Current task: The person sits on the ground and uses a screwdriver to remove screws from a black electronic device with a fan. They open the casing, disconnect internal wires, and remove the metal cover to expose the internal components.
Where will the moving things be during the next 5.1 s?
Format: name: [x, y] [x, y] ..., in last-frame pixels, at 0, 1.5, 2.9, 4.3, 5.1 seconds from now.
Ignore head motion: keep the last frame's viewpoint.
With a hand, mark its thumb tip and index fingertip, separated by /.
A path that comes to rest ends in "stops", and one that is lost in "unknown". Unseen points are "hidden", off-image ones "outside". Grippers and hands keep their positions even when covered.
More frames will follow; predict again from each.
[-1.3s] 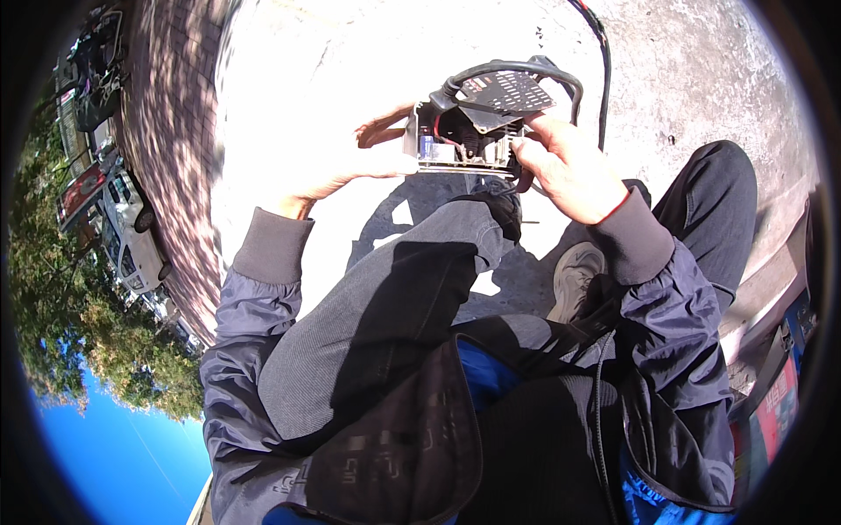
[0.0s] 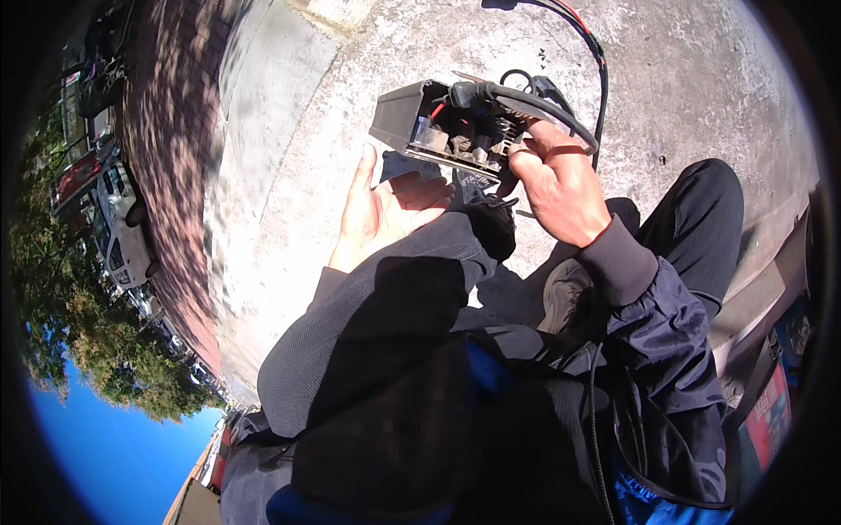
black battery charger with cables: [444, 129] [275, 326] [363, 300] [385, 292] [385, 298]
perforated metal end cover: [506, 98] [240, 248] [388, 224] [401, 223] [413, 230]
left hand: [361, 144]/[429, 167] [247, 362]/[268, 288] [325, 318]/[375, 258] [332, 313]/[376, 265] [329, 319]/[378, 258]
right hand: [517, 153]/[499, 132] [310, 324]/[311, 312] [463, 274]/[453, 249] [476, 313]/[474, 292] [486, 307]/[486, 288]

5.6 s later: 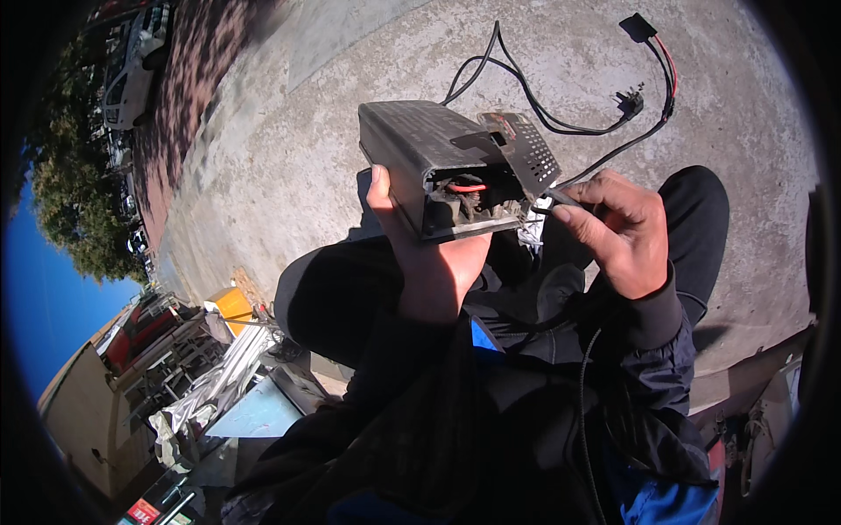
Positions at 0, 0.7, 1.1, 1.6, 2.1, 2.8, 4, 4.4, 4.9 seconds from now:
black battery charger with cables: [440, 168] [448, 167] [440, 149] [443, 156] [461, 156] [469, 154] [479, 157] [484, 164] [483, 172]
perforated metal end cover: [518, 150] [518, 128] [520, 115] [539, 119] [549, 127] [562, 134] [550, 128] [528, 121] [520, 124]
left hand: [372, 171]/[447, 129] [382, 163]/[445, 142] [387, 153]/[446, 139] [405, 150]/[454, 135] [422, 153]/[462, 137] [434, 148]/[480, 139] [423, 144]/[488, 136] [415, 150]/[490, 137] [427, 155]/[493, 149]
right hand: [563, 215]/[568, 203] [559, 190]/[579, 165] [545, 212]/[547, 195] [539, 182]/[543, 164] [527, 163]/[521, 172] [531, 172]/[520, 179] [539, 173]/[525, 168] [549, 189]/[531, 183] [537, 201]/[518, 197]

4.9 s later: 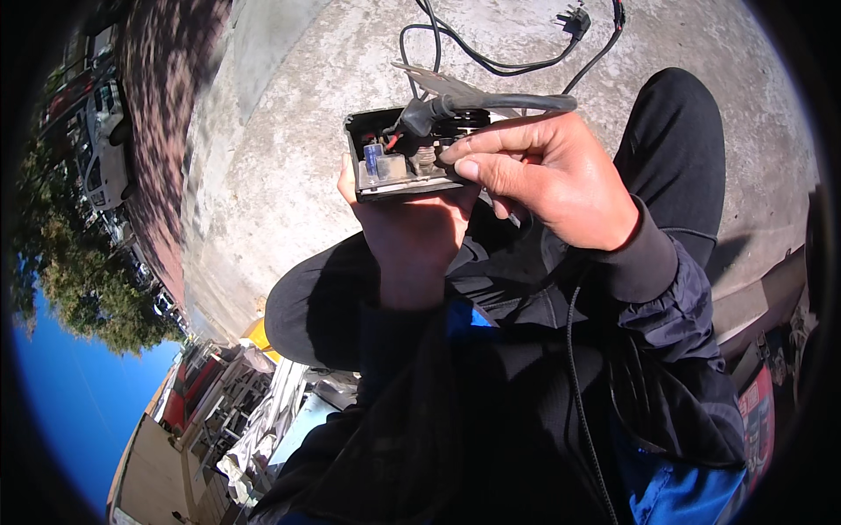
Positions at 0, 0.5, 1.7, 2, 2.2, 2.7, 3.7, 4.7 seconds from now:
black battery charger with cables: [410, 151] [388, 147] [379, 141] [385, 140] [391, 143] [409, 138] [408, 130] [390, 138]
perforated metal end cover: [440, 85] [471, 88] [487, 89] [478, 86] [471, 87] [418, 69] [403, 65] [475, 110]
left hand: [356, 152]/[420, 122] [335, 168]/[407, 125] [337, 162]/[384, 116] [341, 156]/[394, 114] [340, 155]/[400, 115] [349, 146]/[408, 107] [354, 154]/[409, 107] [331, 169]/[402, 98]
right hand: [469, 165]/[451, 166] [463, 179]/[450, 178] [457, 166]/[462, 163] [466, 164]/[465, 161] [462, 173]/[452, 157] [497, 135]/[473, 99] [598, 78]/[577, 81] [509, 163]/[509, 116]

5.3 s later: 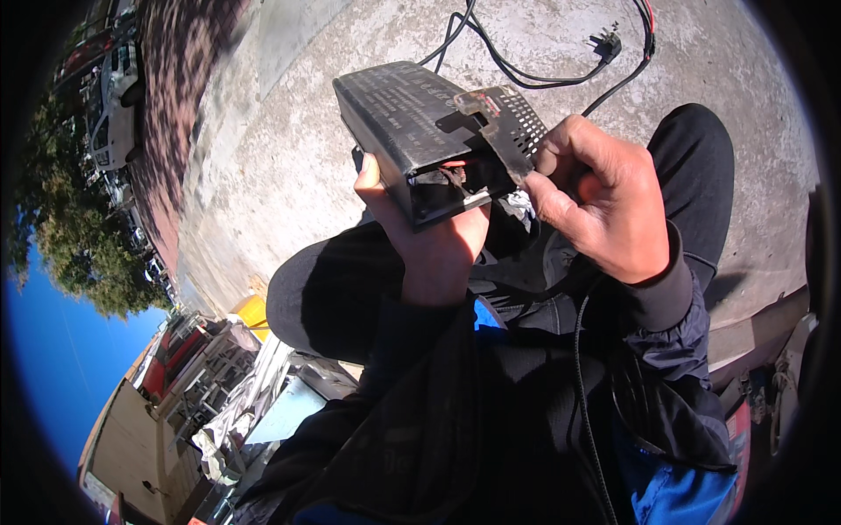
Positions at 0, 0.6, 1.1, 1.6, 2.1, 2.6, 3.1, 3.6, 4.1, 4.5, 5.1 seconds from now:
black battery charger with cables: [420, 138] [411, 138] [426, 141] [421, 138] [411, 134] [422, 138] [434, 127] [421, 128] [418, 130] [427, 127] [428, 133]
perforated metal end cover: [502, 126] [502, 129] [495, 127] [494, 126] [491, 137] [498, 103] [480, 78] [509, 97] [513, 97] [493, 85] [491, 90]
orange-handled screwdriver: hidden [574, 184] [572, 184] [570, 184] [569, 184] hidden hidden hidden hidden [541, 251] [627, 213]
left hand: [369, 154]/[442, 101] [364, 156]/[427, 108] [379, 148]/[434, 113] [370, 149]/[437, 108] [356, 156]/[423, 108] [367, 148]/[423, 114] [369, 137]/[454, 119] [375, 137]/[440, 111] [380, 133]/[448, 112] [380, 133]/[434, 110] [368, 140]/[424, 109]
right hand: [535, 180]/[552, 170] [535, 180]/[548, 178] [521, 175]/[543, 175] [518, 174]/[542, 172] [523, 182]/[545, 177] [525, 153]/[560, 129] [502, 196]/[473, 137] [493, 207]/[458, 142] [490, 205]/[459, 142] [579, 138]/[497, 106] [716, 113]/[702, 107]

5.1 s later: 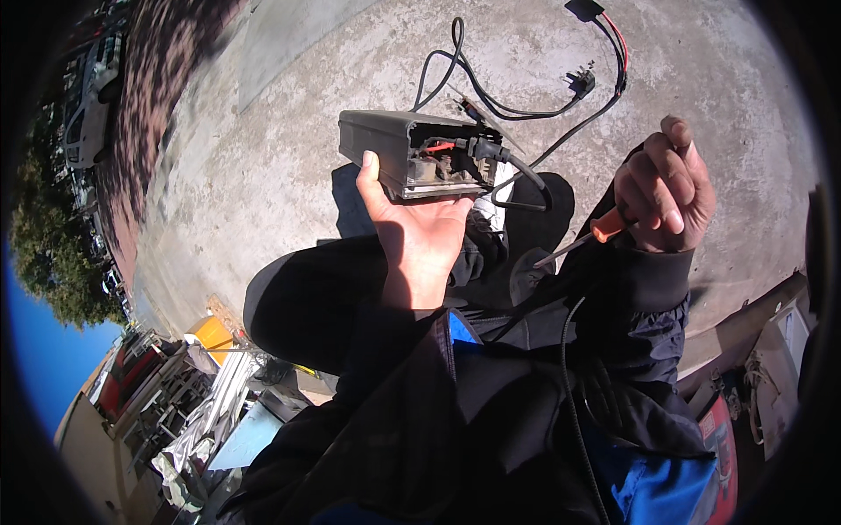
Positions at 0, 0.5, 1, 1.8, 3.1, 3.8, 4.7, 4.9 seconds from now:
perforated metal end cover: [481, 118] [480, 116] [469, 100] [476, 95] [472, 100] [483, 103] stops
orange-handled screwdriver: [606, 227] [592, 198] hidden hidden [576, 201] hidden hidden hidden
right hand: [684, 141]/[673, 137] [588, 124]/[581, 96] [545, 151]/[545, 149] [551, 144]/[548, 142] [526, 223]/[530, 207] [498, 253]/[503, 226] [496, 249]/[523, 232] [530, 208]/[547, 205]

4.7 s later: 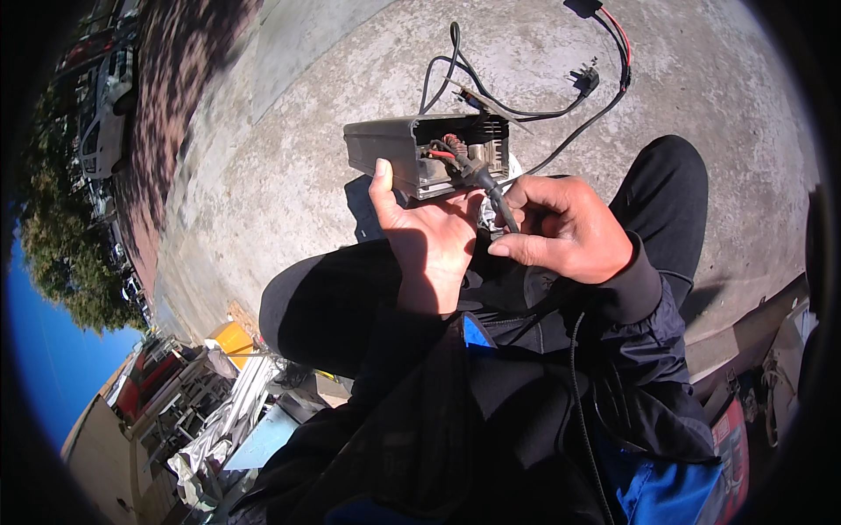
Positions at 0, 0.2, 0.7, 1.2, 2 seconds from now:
perforated metal end cover: [486, 106] [487, 108] [493, 133] [512, 146] [517, 142]
right hand: [497, 249]/[525, 232] [529, 208]/[548, 204] [537, 183]/[522, 80] [542, 182]/[514, 104] [550, 161]/[519, 98]

